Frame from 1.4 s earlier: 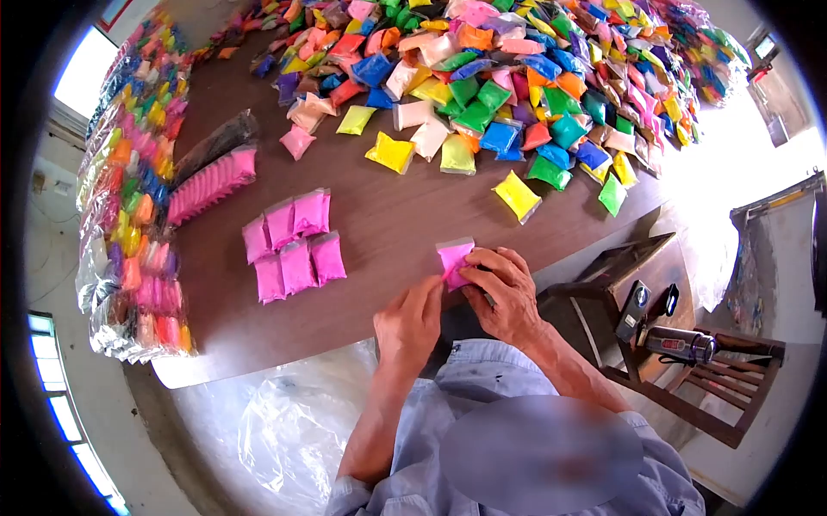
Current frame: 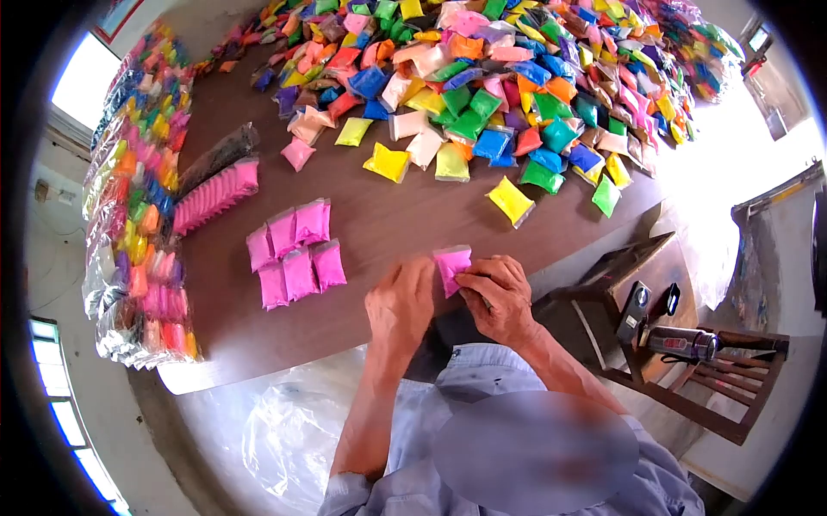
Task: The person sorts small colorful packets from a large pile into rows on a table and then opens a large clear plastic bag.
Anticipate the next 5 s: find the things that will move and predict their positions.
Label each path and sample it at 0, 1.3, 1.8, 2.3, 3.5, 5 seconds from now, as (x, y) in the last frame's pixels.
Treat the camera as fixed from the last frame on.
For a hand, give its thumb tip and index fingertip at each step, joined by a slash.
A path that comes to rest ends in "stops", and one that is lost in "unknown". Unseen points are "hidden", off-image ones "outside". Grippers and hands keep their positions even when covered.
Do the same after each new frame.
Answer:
small pink packet: (452, 268) (445, 274) (445, 276) (443, 277) (331, 256) (323, 265)
thin pink plastic tool: hidden (323, 297) (256, 302) (260, 301) (259, 305) (252, 299)
left hand: (426, 268)/(425, 264) (317, 313)/(316, 310) (252, 318)/(252, 316) (255, 317)/(252, 312) (252, 318)/(251, 316) (249, 315)/(243, 311)
right hand: (466, 290)/(464, 278) (449, 313)/(454, 265) (443, 317)/(453, 271) (441, 312)/(447, 266) (328, 275)/(319, 258) (427, 255)/(421, 235)

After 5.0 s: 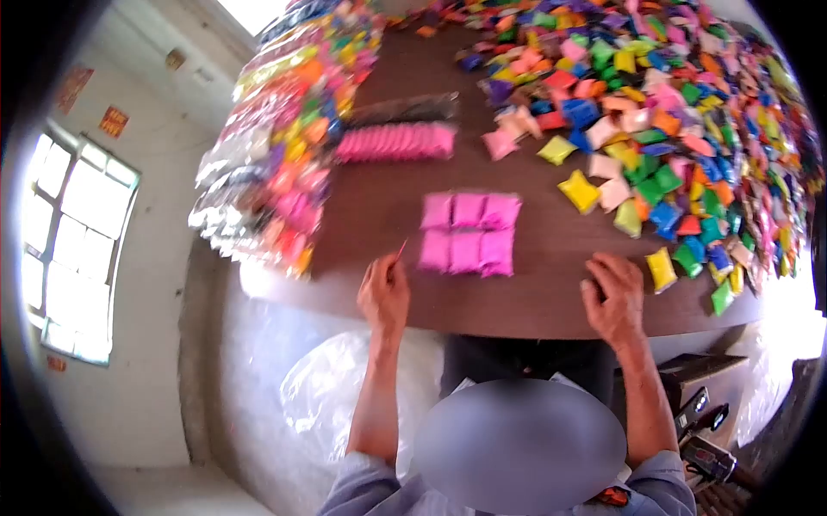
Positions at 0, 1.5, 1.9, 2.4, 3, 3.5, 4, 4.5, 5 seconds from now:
clear flat plastic bag: hidden hidden (308, 422) (466, 377) (580, 353) (579, 391) (575, 316) (611, 289) (621, 289)
left hand: (396, 264)/(393, 257) (359, 439)/(358, 439) (300, 422)/(304, 426) (425, 379)/(428, 379) (514, 348)/(515, 318) (504, 367)/(504, 339) (477, 327)/(474, 328) (508, 352)/(508, 350) (535, 333)/(517, 312)
right hand: (590, 285)/(593, 266) (595, 280)/(595, 263) (597, 281)/(597, 263) (515, 385)/(508, 381) (615, 364)/(605, 370) (583, 403)/(579, 385) (642, 415)/(622, 395) (672, 342)/(673, 336) (658, 341)/(661, 320)

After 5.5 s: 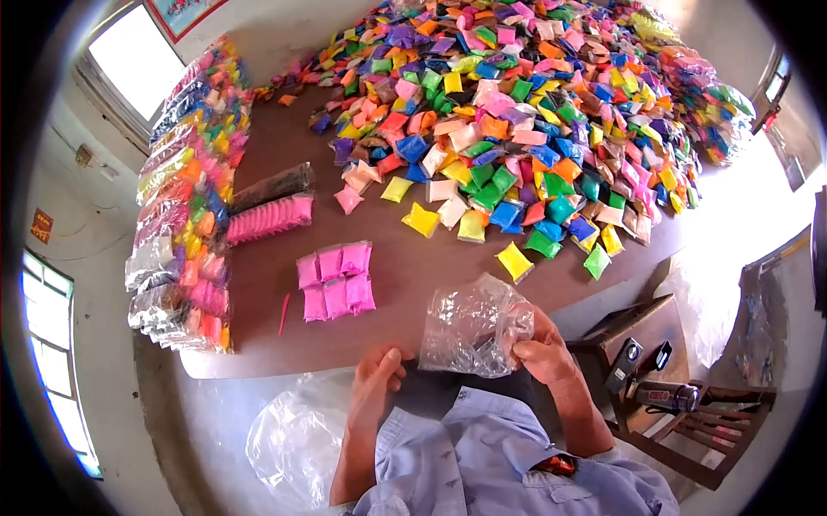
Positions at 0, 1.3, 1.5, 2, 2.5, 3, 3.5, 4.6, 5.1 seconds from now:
clear flat plastic bag: (473, 328) (439, 320) (438, 323) (474, 349) (472, 333) (477, 325) (480, 350) (493, 327) (471, 312)
left hand: (393, 350)/(398, 345) (357, 343)/(367, 351) (355, 345)/(364, 356) (399, 369)/(391, 350) (496, 345)/(502, 346) (477, 339)/(482, 320) (451, 328)/(468, 326) (483, 411)/(479, 407) (465, 396)/(461, 382)
right hand: (517, 347)/(508, 310) (530, 333)/(524, 333) (536, 331)/(532, 332) (531, 361)/(533, 349) (525, 369)/(533, 348) (523, 340)/(520, 337) (522, 334)/(517, 339) (583, 259)/(568, 258) (548, 248)/(540, 242)

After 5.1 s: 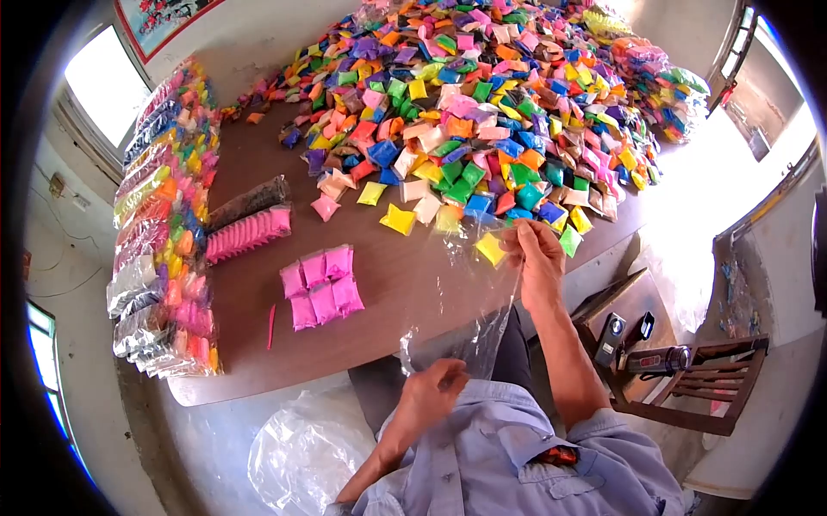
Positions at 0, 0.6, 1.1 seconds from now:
clear flat plastic bag: (460, 294) (422, 275) (432, 248)
left hand: (466, 378)/(459, 366) (440, 324)/(438, 310) (438, 306)/(434, 295)
right hand: (524, 225)/(516, 222) (473, 244)/(480, 229) (471, 284)/(474, 288)

